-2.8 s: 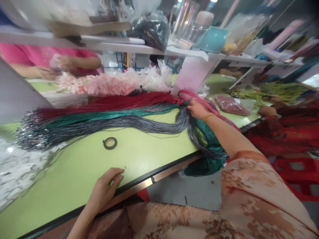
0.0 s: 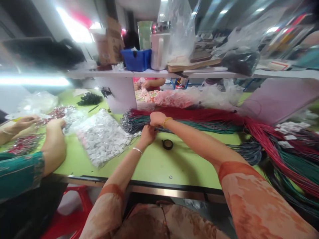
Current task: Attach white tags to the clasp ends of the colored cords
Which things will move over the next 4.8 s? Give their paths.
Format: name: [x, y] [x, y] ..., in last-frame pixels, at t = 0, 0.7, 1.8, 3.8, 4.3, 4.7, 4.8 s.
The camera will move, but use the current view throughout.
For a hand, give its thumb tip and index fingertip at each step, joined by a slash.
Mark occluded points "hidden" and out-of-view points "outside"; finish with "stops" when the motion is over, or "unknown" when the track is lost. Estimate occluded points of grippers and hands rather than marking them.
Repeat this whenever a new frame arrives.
bunch of dark gray cords: [167, 129] [174, 129] [186, 167] [190, 157] [188, 157] [190, 157] [191, 157]
bunch of green cords: [204, 125] [204, 125] [204, 125] hidden [181, 121] stops
left hand: [157, 131]/[155, 126] [155, 128]/[153, 122] [153, 151]/[154, 162] [159, 168]/[155, 151] stops
right hand: [153, 126]/[153, 125] [151, 111]/[155, 117] [218, 168]/[227, 165] unknown

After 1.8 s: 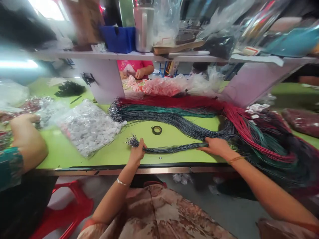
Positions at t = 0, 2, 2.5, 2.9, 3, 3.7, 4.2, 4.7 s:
bunch of dark gray cords: [174, 149] [177, 140] [176, 140] [178, 140] [178, 140] [171, 141] [161, 140] [161, 140]
bunch of green cords: [172, 111] hidden [168, 111] [169, 111] [168, 111] [158, 109] [173, 113] [175, 108]
left hand: [143, 137]/[144, 147] [149, 153]/[146, 138] [148, 152]/[146, 138] [148, 152]/[146, 137] [148, 151]/[146, 138] [150, 151]/[146, 139] [144, 125]/[142, 116] [141, 112]/[134, 105]

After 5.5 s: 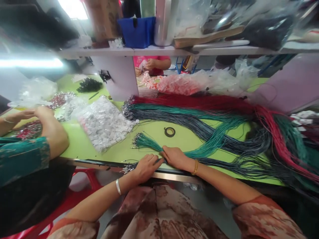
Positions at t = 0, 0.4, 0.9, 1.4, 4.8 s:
bunch of dark gray cords: [207, 162] [182, 156] [175, 156] stops
bunch of green cords: [199, 151] [181, 151] [188, 151] [187, 153] [175, 151]
bunch of red cords: [194, 102] [194, 102] [189, 99] [186, 101] [182, 98]
left hand: [156, 166]/[163, 160] [158, 151]/[160, 143] [155, 150]/[158, 144] [154, 151]/[158, 144] [153, 110]/[153, 104]
right hand: [162, 152]/[164, 153] [190, 149]/[195, 150] [243, 106]/[240, 104] [258, 111]/[258, 110] [144, 95]/[149, 95]

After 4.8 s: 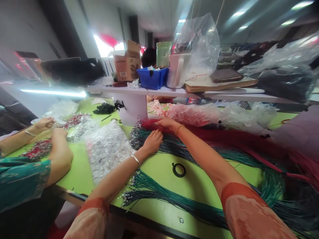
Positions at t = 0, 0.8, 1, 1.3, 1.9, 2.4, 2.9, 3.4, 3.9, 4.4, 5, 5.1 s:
bunch of red cords: [194, 134] [179, 146] [188, 154] [188, 175] [190, 193] [187, 189] [184, 189] [177, 196] [192, 201] stops
dark tape roll: [179, 170] [179, 170] [179, 170] [179, 170] [179, 170] [179, 170] [175, 168] [165, 153] [178, 175] stops
small white tag: hidden hidden hidden hidden hidden hidden hidden hidden hidden [123, 167] [121, 182] [123, 187]
left hand: [162, 140]/[163, 134] [163, 136]/[160, 126] unknown
right hand: [155, 124]/[160, 126] [159, 119]/[168, 126] [170, 127]/[175, 136] [155, 169]/[158, 166] [210, 195]/[218, 191] [204, 192]/[210, 186] [176, 169]/[169, 163] [166, 153]/[162, 147] [147, 200]/[146, 195] [151, 179]/[150, 173] [145, 190]/[145, 188] [147, 189]/[147, 189]

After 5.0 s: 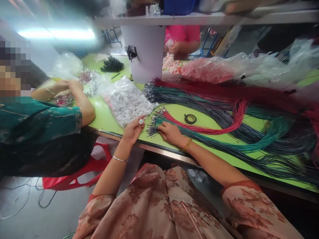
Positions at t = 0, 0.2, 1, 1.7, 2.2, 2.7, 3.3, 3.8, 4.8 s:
small white tag: [142, 121] [144, 124] [151, 130] [155, 132] [154, 137] [155, 137] [158, 131] [156, 130] [160, 130]
left hand: [140, 119]/[143, 116] [144, 124]/[144, 120] [150, 128]/[151, 127] [154, 129]/[155, 129] [155, 135]/[156, 135] [157, 135]/[157, 134] [157, 129]/[157, 128] [155, 129]/[156, 127] [160, 126]/[160, 125]
right hand: [160, 131]/[159, 130] [161, 130]/[161, 131] [159, 131]/[160, 133] [158, 134]/[159, 136] [160, 132]/[159, 135] [163, 121]/[164, 123] [162, 131]/[163, 133] [163, 130]/[165, 133] [162, 128]/[164, 132]

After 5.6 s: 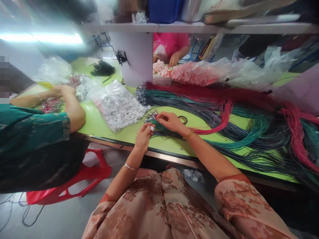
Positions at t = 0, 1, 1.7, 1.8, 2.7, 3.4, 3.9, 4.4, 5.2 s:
dark tape roll: [182, 120] [182, 120] [182, 120] [182, 120] [165, 139] [166, 135] [158, 131] [168, 144] [166, 156]
small white tag: [152, 128] [154, 130] [158, 133] [157, 133] hidden hidden hidden hidden hidden
left hand: [151, 126]/[151, 125] [153, 127]/[154, 126] [159, 129]/[158, 131] [158, 129]/[156, 131] [157, 139]/[157, 144] [159, 138]/[159, 141] [160, 142]/[159, 145] unknown
right hand: [159, 121]/[158, 122] [162, 131]/[163, 133] [160, 132]/[162, 135] [167, 125]/[167, 128] [163, 140]/[168, 143] [163, 137]/[165, 135] [157, 134]/[160, 127] [167, 137]/[169, 140] [162, 150]/[163, 154]

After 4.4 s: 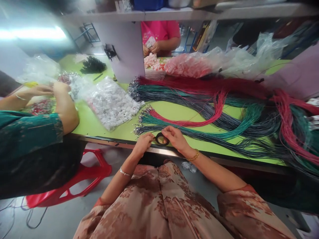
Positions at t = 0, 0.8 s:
dark tape roll: [162, 139] [161, 150]
right hand: [161, 132]/[164, 135] [158, 145]/[159, 149]

